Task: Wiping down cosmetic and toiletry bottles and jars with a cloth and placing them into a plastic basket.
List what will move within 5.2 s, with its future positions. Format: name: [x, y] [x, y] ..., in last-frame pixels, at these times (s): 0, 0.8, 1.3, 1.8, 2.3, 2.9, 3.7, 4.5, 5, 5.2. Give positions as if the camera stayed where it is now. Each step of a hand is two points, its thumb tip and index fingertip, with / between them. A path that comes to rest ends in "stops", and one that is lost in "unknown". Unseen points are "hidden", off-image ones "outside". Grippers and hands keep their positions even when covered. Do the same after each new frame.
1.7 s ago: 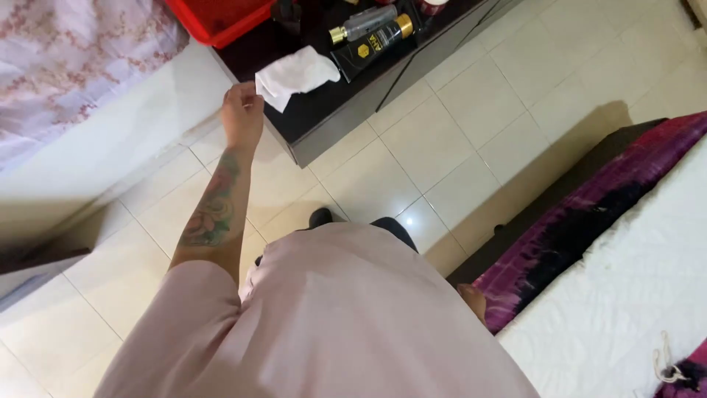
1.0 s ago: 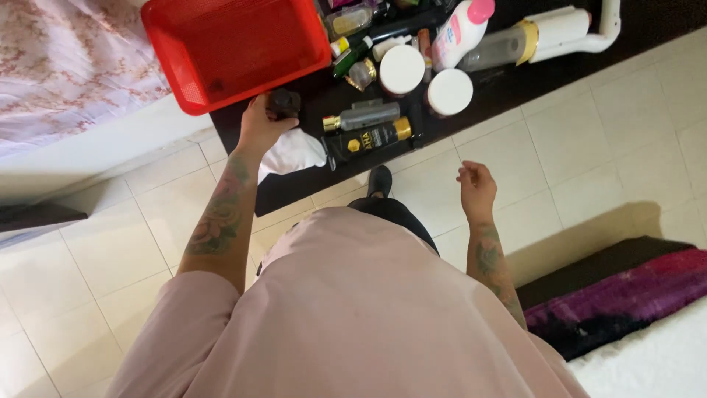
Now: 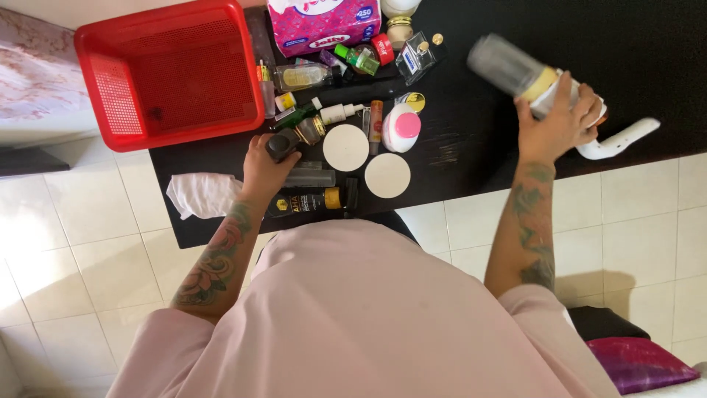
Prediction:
white cloth: [203, 195] [203, 195] [243, 200] [237, 208] [201, 222] [215, 239] [152, 182] [84, 165] [44, 178] [64, 156]
red plastic basket: [170, 73] [170, 73] [170, 73] [170, 73] [170, 73] [170, 73] [52, 164] [39, 265] [42, 266] [45, 246]
white handheld vacuum: [556, 93] [533, 69] [321, 151] stops
left hand: [298, 156]/[279, 139] [260, 173]/[257, 152] [230, 196]/[224, 188] [228, 198]/[230, 193] [193, 198]/[222, 196] [209, 179]/[196, 165] [103, 194]/[94, 183] [75, 263]/[132, 234] [56, 259]/[139, 224] [53, 263]/[127, 233]
right hand: [511, 106]/[556, 75] [532, 62]/[586, 40] [442, 210]/[444, 206] [251, 230]/[246, 225] [238, 227]/[244, 224] [248, 231]/[242, 213] [209, 167]/[222, 128] [143, 173]/[143, 165] [116, 189]/[106, 179] [115, 151]/[109, 114]

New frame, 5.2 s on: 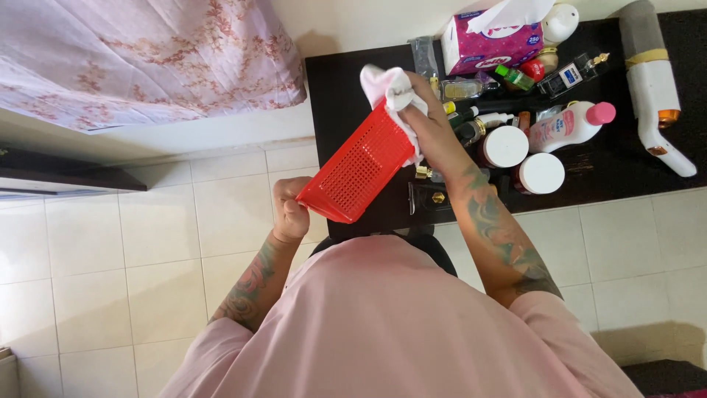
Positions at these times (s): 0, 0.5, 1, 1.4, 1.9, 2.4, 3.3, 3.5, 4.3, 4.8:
white cloth: [392, 94] [323, 135] [442, 70] [434, 103] [342, 153] [390, 102] [375, 86] [453, 99] [394, 167] [393, 169]
red plastic basket: [359, 164] [315, 178] [323, 116] [344, 99] [326, 87] [345, 162] [337, 134] [344, 137] [356, 110] [381, 126]
left hand: [287, 206]/[314, 200] [271, 170]/[268, 187] [213, 131]/[248, 120] [258, 127]/[299, 109] [288, 140]/[321, 120] [285, 171]/[303, 181] [263, 156]/[294, 141] [243, 172]/[290, 142] [332, 165]/[344, 146] [343, 157]/[330, 129]
right hand: [394, 106]/[395, 78] [328, 146]/[318, 110] [432, 88]/[435, 59] [417, 127]/[442, 96] [342, 174]/[332, 141] [390, 93]/[382, 82] [378, 117]/[384, 76] [455, 83]/[459, 58] [398, 174]/[401, 155] [388, 177]/[385, 156]

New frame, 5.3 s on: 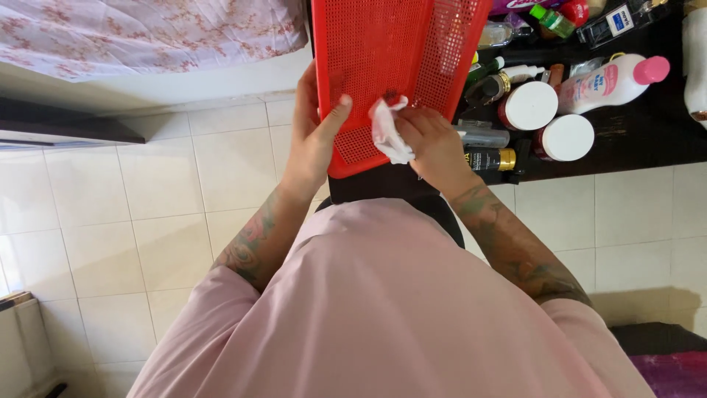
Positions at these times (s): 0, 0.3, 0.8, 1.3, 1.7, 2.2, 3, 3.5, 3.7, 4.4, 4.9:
white cloth: [389, 130] [386, 123] [379, 134] [415, 120] [403, 123] [366, 147] [385, 130] [369, 136] [373, 153] [409, 116] [408, 74]
red plastic basket: [392, 72] [404, 57] [395, 62] [385, 76] [377, 58] [357, 55] [365, 58] [391, 50] [393, 59] [370, 86] [357, 91]
left hand: [348, 101]/[326, 58] [367, 139]/[334, 82] [294, 98]/[308, 71] [284, 76]/[292, 55] [274, 138]/[279, 67] [308, 86]/[307, 64] [330, 100]/[310, 63] [347, 133]/[320, 96] [310, 103]/[306, 82] [294, 111]/[281, 81] [281, 121]/[273, 93]
right hand: [395, 143]/[390, 121] [391, 147]/[389, 115] [386, 170]/[379, 114] [429, 138]/[417, 101] [418, 135]/[411, 113] [376, 161]/[370, 130] [402, 136]/[387, 112] [388, 152]/[379, 129] [389, 161]/[379, 135] [425, 119]/[423, 103] [416, 99]/[411, 66]

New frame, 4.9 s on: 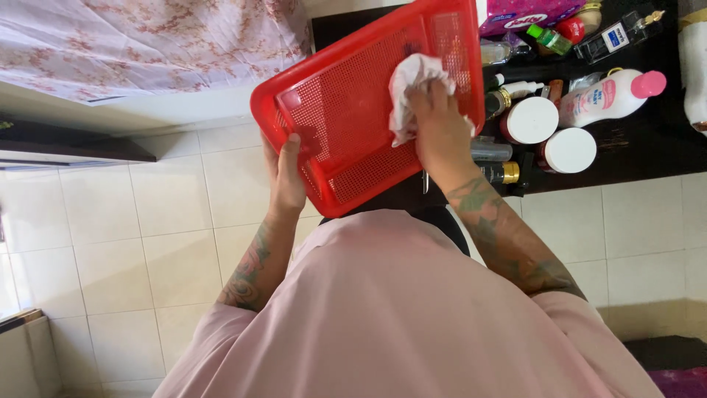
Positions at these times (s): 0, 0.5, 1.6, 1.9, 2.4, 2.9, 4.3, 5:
white cloth: [414, 91] [338, 126] [456, 177] [465, 189] [504, 198] [523, 198] [629, 144] [606, 145]
red plastic basket: [365, 108] [405, 123] [373, 55] [380, 55] [387, 55] stops
clear bottle with gold cap: [490, 151] [490, 151] [490, 151] [490, 151] [490, 151] [521, 139] outside outside
left hand: [294, 138]/[286, 111] [320, 145]/[318, 120] [309, 63]/[299, 40] [314, 44]/[299, 21] [389, 128]/[390, 117] [442, 150]/[449, 129] [599, 144]/[592, 107] [564, 133]/[550, 99]
right hand: [422, 114]/[417, 83] [348, 142]/[341, 111] [463, 196]/[458, 167] [473, 209]/[471, 180] [508, 208]/[511, 189] [529, 213]/[531, 189] [614, 150]/[640, 126] [586, 181]/[602, 145]

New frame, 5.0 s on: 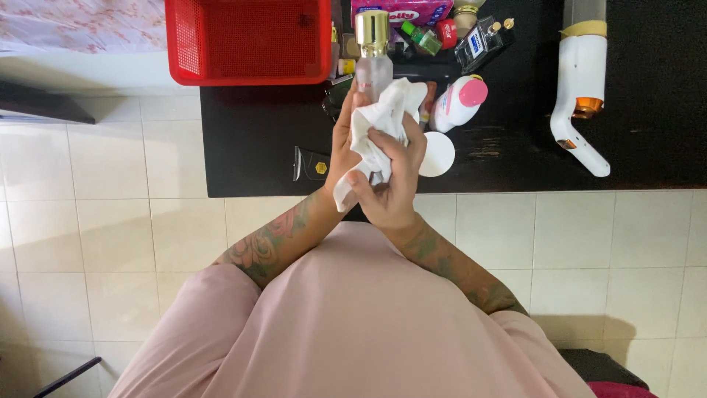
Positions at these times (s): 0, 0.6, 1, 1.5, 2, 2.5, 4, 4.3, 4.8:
white cloth: [381, 127] [342, 89] [326, 29] outside outside [285, 40] [293, 95] [286, 116] [312, 119]
clear bottle with gold cap: [373, 69] [332, 26] [299, 24] outside [297, 56] outside [228, 38] outside hidden
left hand: [365, 114]/[371, 79] [319, 84]/[336, 62] [301, 80]/[319, 62] [287, 62]/[293, 30] [310, 73]/[329, 56] [290, 59]/[296, 34] [241, 36]/[256, 32] outside outside
right hand: [361, 165]/[379, 128] [328, 118]/[341, 74] [303, 68]/[337, 17] [271, 30]/outside outside [286, 66]/[302, 11] [302, 65]/[286, 79] [292, 76]/[274, 97] [321, 88]/[315, 97]

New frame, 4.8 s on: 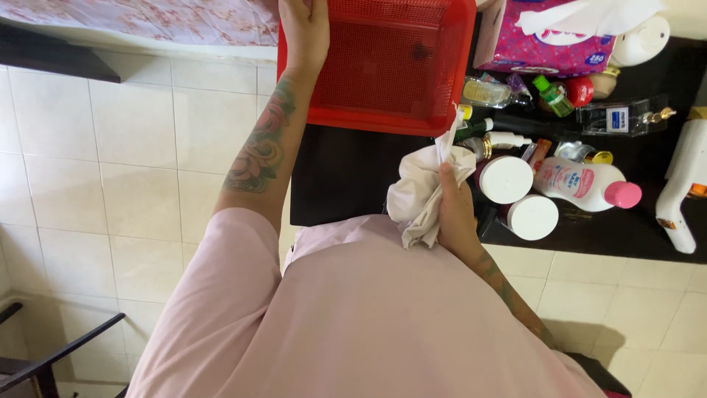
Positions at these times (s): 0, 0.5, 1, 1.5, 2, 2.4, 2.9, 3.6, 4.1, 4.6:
white cloth: [425, 188] [447, 185] [520, 188] [507, 151] [526, 132] [517, 143] [517, 132] [522, 147] [497, 157] [477, 165]
dark brown bottle with black cap: [469, 158] [470, 156] [471, 155] [466, 181] [497, 176] [482, 177] [479, 177] [486, 187] [471, 154] [436, 143]
left hand: outside [324, 5]/outside [463, 171]/[468, 142] [469, 146]/[483, 133] [486, 163]/[503, 143] [482, 166]/[495, 147] [479, 162]/[484, 150] [476, 162]/[490, 172] [471, 152]/[479, 155] [436, 129]/[465, 134]
right hand: [448, 165]/[427, 161] [455, 176]/[452, 167] [564, 196]/[554, 170] [501, 171]/[512, 151] [544, 145]/[546, 123] [517, 163]/[535, 131] [517, 159]/[538, 123] [515, 167]/[518, 135] [501, 151]/[500, 138] [473, 176]/[484, 153]

